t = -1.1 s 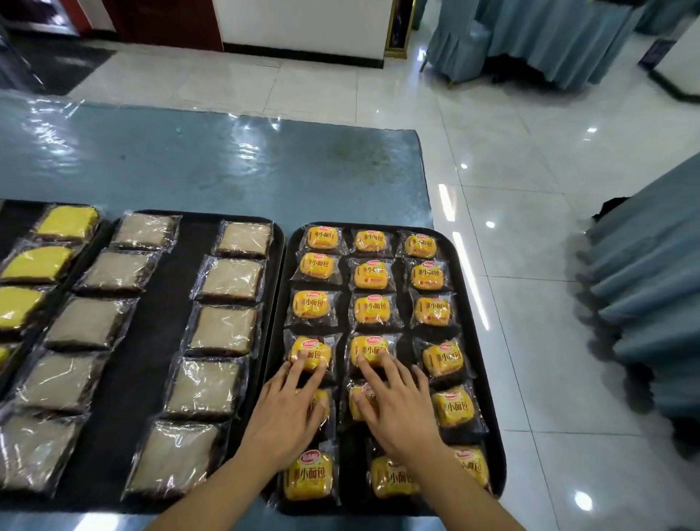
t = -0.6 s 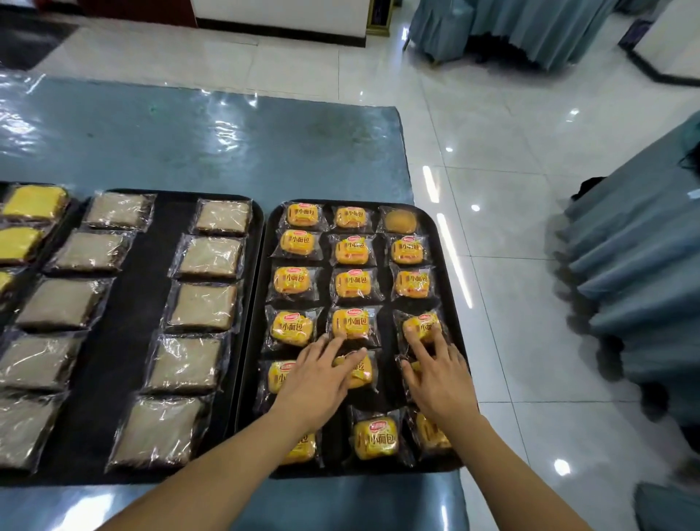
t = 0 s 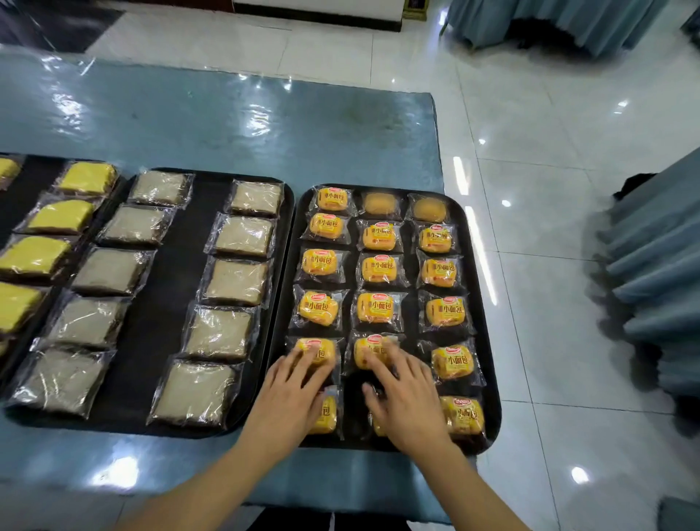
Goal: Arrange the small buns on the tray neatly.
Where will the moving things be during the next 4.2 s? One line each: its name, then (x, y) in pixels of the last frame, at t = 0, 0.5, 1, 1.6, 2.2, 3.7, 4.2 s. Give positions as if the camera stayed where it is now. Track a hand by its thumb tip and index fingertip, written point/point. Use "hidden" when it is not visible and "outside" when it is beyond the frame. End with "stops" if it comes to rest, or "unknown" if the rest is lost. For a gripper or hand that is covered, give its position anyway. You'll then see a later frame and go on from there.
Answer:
left hand: (323, 393)/(326, 361) (318, 395)/(323, 362) (328, 402)/(327, 361) (407, 419)/(413, 387) (393, 411)/(393, 353) (335, 301)/(336, 275) (332, 315)/(332, 290)
right hand: (367, 385)/(368, 351) (369, 385)/(374, 351) (361, 384)/(376, 342) (438, 386)/(451, 349) (429, 383)/(449, 348) (370, 290)/(374, 261) (411, 288)/(417, 262)

